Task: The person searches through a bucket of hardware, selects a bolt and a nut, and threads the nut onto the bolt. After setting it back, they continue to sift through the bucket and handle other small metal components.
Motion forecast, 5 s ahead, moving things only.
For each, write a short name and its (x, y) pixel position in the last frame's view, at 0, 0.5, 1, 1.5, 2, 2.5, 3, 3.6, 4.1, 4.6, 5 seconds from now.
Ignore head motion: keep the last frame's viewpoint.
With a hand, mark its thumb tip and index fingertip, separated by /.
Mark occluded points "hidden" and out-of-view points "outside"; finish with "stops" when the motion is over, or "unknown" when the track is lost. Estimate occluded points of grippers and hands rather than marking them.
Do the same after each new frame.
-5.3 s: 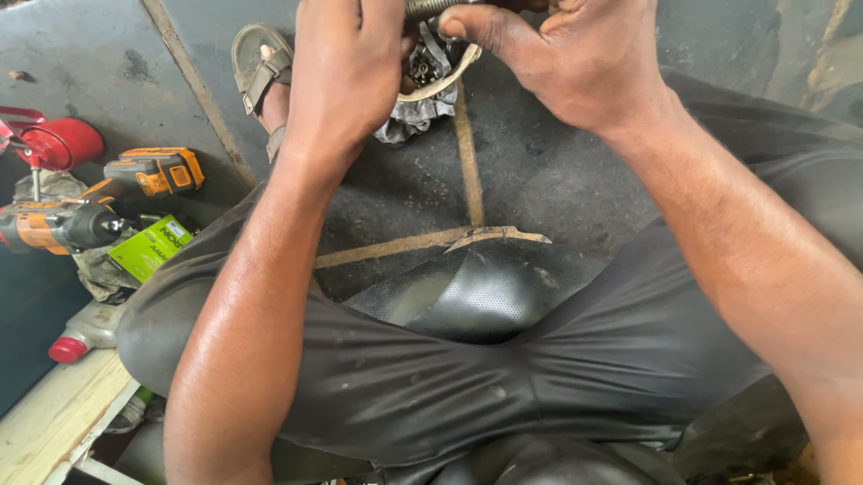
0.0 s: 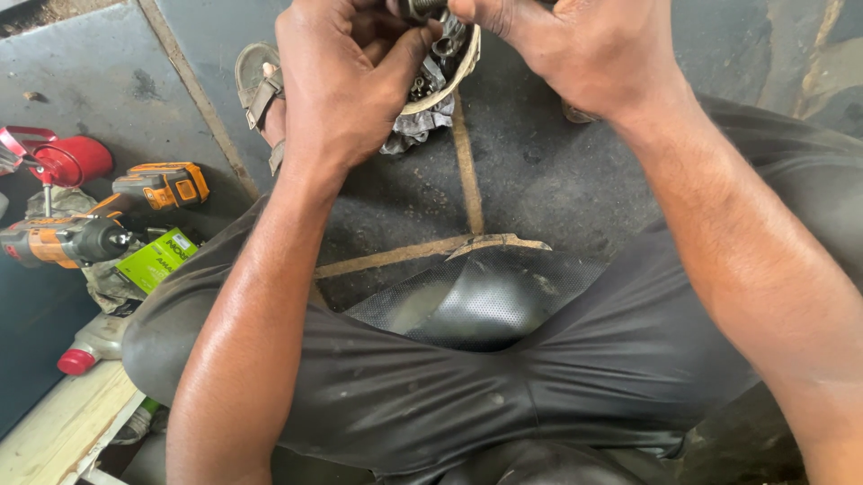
steel hex bolt: hidden (442, 0) outside outside (453, 0) (441, 3) (433, 18) (393, 36) (405, 33) (410, 20) (415, 18)
dark metal nut: (405, 7) (410, 3) (417, 3) (437, 5) (413, 9) (414, 13) (416, 25) (406, 28) (409, 32) (416, 22) (423, 13)
left hand: (425, 27)/(423, 8) (427, 24)/(421, 14) (426, 25)/(413, 18) (430, 40)/(428, 16) (423, 21)/(410, 0) (416, 32)/outside (432, 33)/(427, 7) (423, 44)/(419, 12) (424, 50)/(413, 16) (431, 42)/(411, 9) (433, 28)/outside

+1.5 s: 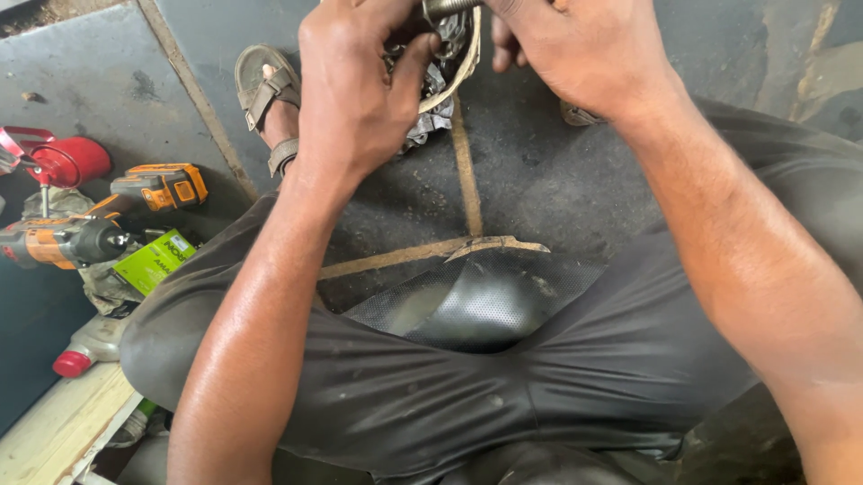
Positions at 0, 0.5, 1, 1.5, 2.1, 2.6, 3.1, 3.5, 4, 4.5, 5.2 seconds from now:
steel hex bolt: (456, 4) (445, 6) (433, 9) (425, 23) (386, 41) (398, 38) (403, 26) (407, 23) (408, 33) (403, 14) (412, 18)
dark metal nut: (429, 11) (406, 14) (407, 19) (409, 31) (399, 34) (402, 38) (408, 28) (415, 19) (415, 28) (383, 24) (378, 28)
left hand: (422, 45)/(420, 22) (416, 27)/(403, 6) (409, 38)/(408, 3) (424, 38)/(420, 13) (416, 49)/(411, 18) (417, 55)/(405, 22) (424, 47)/(403, 15) (425, 33)/outside (431, 40)/(410, 12) (411, 38)/(383, 11) (378, 5)/(386, 27)

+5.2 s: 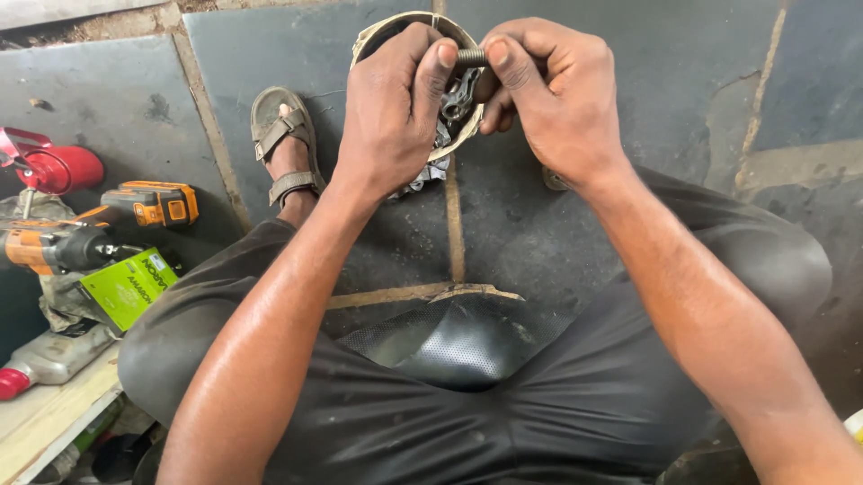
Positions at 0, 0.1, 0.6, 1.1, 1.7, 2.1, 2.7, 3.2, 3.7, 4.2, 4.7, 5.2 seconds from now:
steel hex bolt: (472, 58) (472, 58) (462, 54) (448, 64) (444, 93) (450, 86) (430, 83) (441, 85) (428, 81) (424, 81) (421, 86) (436, 86)
dark metal nut: (434, 59) (432, 59) (427, 61) (415, 71) hidden hidden hidden hidden hidden hidden hidden hidden
left hand: (451, 41)/(443, 60) (448, 43)/(443, 64) (407, 27)/(429, 92) (397, 38)/(422, 97) (410, 72)/(407, 112) (411, 98)/(402, 86) (391, 70)/(387, 74) (409, 48)/(405, 85) (397, 43)/(398, 84) (389, 36)/(397, 78) (394, 35)/(397, 83) (415, 55)/(409, 78)
right hand: (493, 48)/(479, 59) (491, 49)/(478, 60) (483, 71)/(478, 17) (456, 82)/(466, 27) (457, 102)/(457, 85) (458, 103)/(460, 67) (433, 96)/(431, 86) (432, 89)/(434, 75) (437, 68)/(418, 73) (433, 91)/(431, 73) (437, 90)/(436, 83) (442, 95)/(444, 76)

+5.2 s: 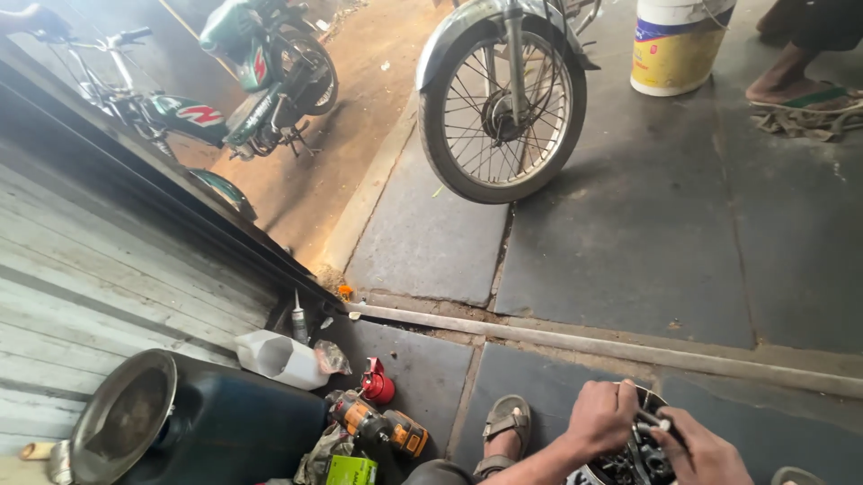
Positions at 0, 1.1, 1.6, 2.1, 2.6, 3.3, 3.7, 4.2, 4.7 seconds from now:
right hand: (656, 428)/(662, 414) (656, 418)/(656, 413) (656, 424)/(657, 405) (647, 434)/(651, 409) (666, 421)/(651, 435) (656, 428)/(658, 407) (656, 424)/(659, 407) (656, 424)/(660, 402) (654, 427)/(655, 401)

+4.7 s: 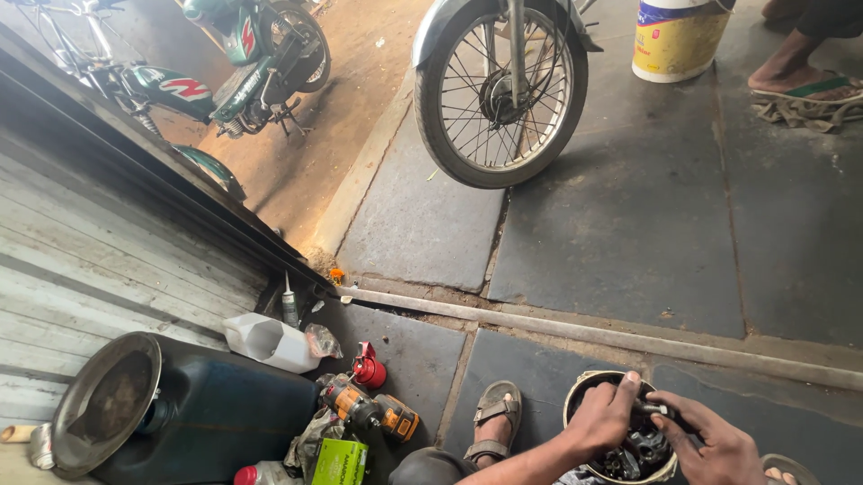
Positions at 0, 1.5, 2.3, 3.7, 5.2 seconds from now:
steel hex bolt: (651, 407) (657, 417) hidden (668, 419) (657, 402)
left hand: (631, 372)/(624, 414) (650, 395)/(625, 411) (663, 424)/(629, 435) (669, 430)/(651, 421) (634, 370)/(642, 417)
right hand: (654, 420)/(656, 395) (653, 426)/(659, 402) (651, 455)/(647, 453) (674, 433)/(673, 407) (675, 424)/(675, 395)

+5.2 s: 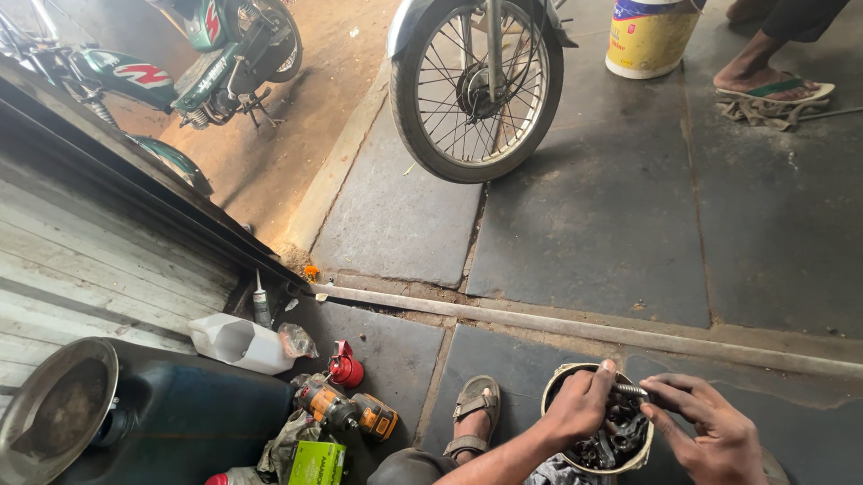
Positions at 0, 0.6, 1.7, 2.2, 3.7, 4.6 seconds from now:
steel hex bolt: (631, 391) (636, 392) (642, 411) (629, 404) (632, 406) (625, 406)
left hand: (609, 360)/(617, 406) (612, 361)/(604, 411) (627, 393)/(616, 412) (615, 375)/(604, 403) (615, 380)/(620, 415) (609, 382)/(611, 414)
right hand: (649, 412)/(648, 384) (648, 407)/(651, 385) (662, 395)/(655, 414) (640, 402)/(636, 405) (639, 415)/(644, 393) (633, 417)/(641, 395)

